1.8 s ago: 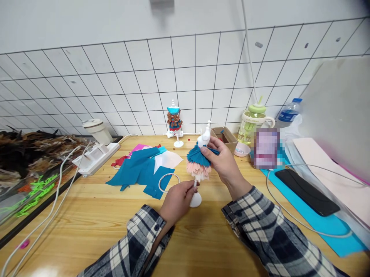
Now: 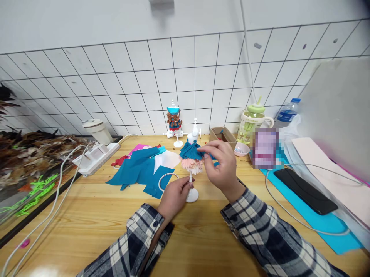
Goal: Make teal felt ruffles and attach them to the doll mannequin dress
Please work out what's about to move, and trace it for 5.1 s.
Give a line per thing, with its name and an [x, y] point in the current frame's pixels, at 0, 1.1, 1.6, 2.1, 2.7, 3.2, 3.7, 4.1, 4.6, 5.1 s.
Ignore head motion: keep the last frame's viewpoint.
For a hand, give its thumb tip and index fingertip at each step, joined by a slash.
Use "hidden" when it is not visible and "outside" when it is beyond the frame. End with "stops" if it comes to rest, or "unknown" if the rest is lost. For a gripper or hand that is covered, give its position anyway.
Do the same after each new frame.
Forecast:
white mannequin with teal and pink skirt: [191, 155] [184, 155] [190, 148] [191, 141] stops
thin white tape roll: [168, 182] [168, 182] [168, 182] [170, 177] [173, 171] [171, 165] [169, 166] [169, 168] stops
teal fabric strip for a ruffle: [217, 164] [217, 164] [217, 164] [221, 167] [220, 167] [225, 161] [225, 161] [218, 161] [205, 186] [198, 189]
left hand: [191, 184]/[195, 183] [187, 171]/[189, 171] [191, 167]/[194, 168] [184, 170]/[181, 168] [173, 178]/[173, 180] [168, 170]/[169, 170] [171, 172]/[171, 169] [173, 181]/[180, 182] [192, 176]/[194, 169] [196, 185]/[198, 179]
right hand: [207, 155]/[198, 150] [221, 169]/[216, 162] [216, 171]/[210, 167] [221, 168]/[215, 165] [223, 166]/[217, 163] [201, 200]/[192, 201] [209, 179]/[206, 178] [218, 166]/[218, 166] [207, 177]/[208, 181] [203, 178]/[201, 181]

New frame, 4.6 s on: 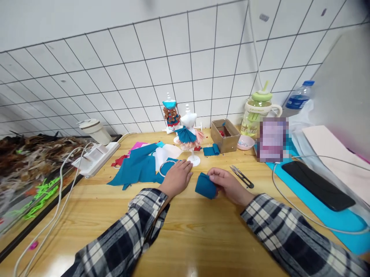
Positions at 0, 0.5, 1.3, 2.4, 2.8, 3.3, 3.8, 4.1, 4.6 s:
teal fabric strip for a ruffle: [206, 185] [198, 188] [196, 174] stops
left hand: [192, 173]/[195, 166] [196, 183]/[199, 177] [189, 184]/[199, 183] [198, 198]/[197, 198] [198, 195]/[198, 197] [199, 193]/[200, 195] stops
right hand: [208, 176]/[209, 179] [203, 177]/[202, 179] [205, 188]/[201, 186] [204, 196]/[206, 198] [205, 195]/[206, 197] [204, 193]/[206, 194] stops

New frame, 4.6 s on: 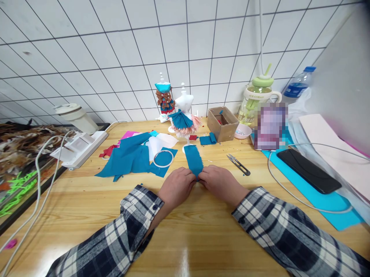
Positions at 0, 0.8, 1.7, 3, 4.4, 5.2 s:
teal fabric strip for a ruffle: [194, 162] [196, 161] [197, 162] [195, 166] [196, 169] [196, 172]

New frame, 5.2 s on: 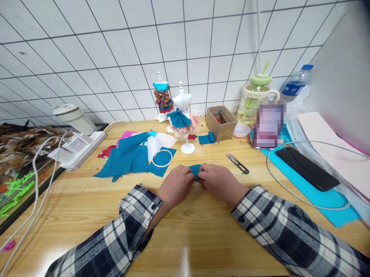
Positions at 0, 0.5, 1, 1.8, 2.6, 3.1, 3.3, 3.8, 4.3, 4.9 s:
teal fabric strip for a ruffle: [195, 171] [196, 173] [197, 177] [197, 179] [199, 177] [196, 175] [196, 166] [193, 168] [194, 171] [194, 175]
left hand: [194, 180]/[194, 183] [195, 180]/[195, 182] [195, 180]/[194, 181] [194, 180]/[194, 182] [191, 179]/[191, 180] [194, 177]/[194, 172] [195, 170]/[192, 160] [195, 169]/[193, 166] [192, 168]/[191, 167] [194, 177]/[196, 176]
right hand: [202, 179]/[203, 181] [200, 179]/[202, 181] [201, 179]/[202, 181] [201, 179]/[203, 181] [197, 181]/[195, 172] [199, 175]/[199, 178] [200, 168]/[198, 169] [196, 169]/[194, 171] [196, 170]/[194, 168] [196, 176]/[194, 176]

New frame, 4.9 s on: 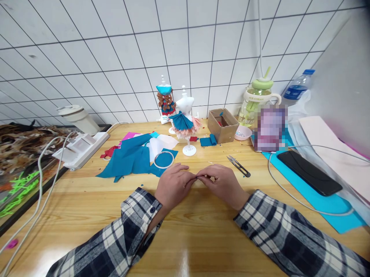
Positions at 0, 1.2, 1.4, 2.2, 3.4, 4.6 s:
teal fabric strip for a ruffle: [196, 177] [191, 179] [190, 184] [193, 168] [196, 170] [189, 171]
left hand: [195, 178]/[197, 178] [190, 169]/[190, 174] [189, 166]/[192, 169] [199, 182]/[196, 164] [174, 162]/[171, 148] [192, 177]/[198, 176]
right hand: [198, 177]/[196, 178] [201, 175]/[198, 176] [200, 177]/[197, 179] [204, 169]/[202, 170] [206, 169]/[203, 170] [200, 177]/[198, 177]

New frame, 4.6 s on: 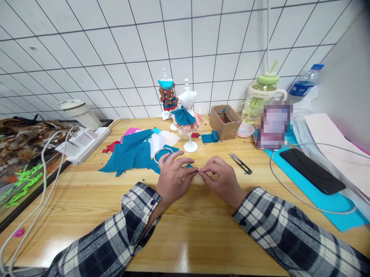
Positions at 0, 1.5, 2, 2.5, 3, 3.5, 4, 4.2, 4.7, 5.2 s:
teal fabric strip for a ruffle: [190, 167] [193, 176] [193, 177] [192, 179] [190, 171] [199, 179] [197, 180] [196, 180] [194, 181] [193, 184]
left hand: [193, 173]/[199, 172] [194, 171]/[195, 171] [195, 172]/[196, 172] [197, 173]/[198, 173] [194, 167]/[194, 166] [198, 177]/[201, 177] [194, 180]/[196, 182] [192, 177]/[193, 181] [200, 175]/[197, 177] [200, 177]/[203, 179]
right hand: [201, 172]/[199, 173] [197, 173]/[197, 174] [197, 173]/[198, 175] [198, 174]/[200, 177] [197, 172]/[196, 169] [204, 176]/[204, 172] [203, 178]/[200, 181] [200, 180]/[198, 183] [201, 174]/[197, 169] [200, 177]/[197, 176]

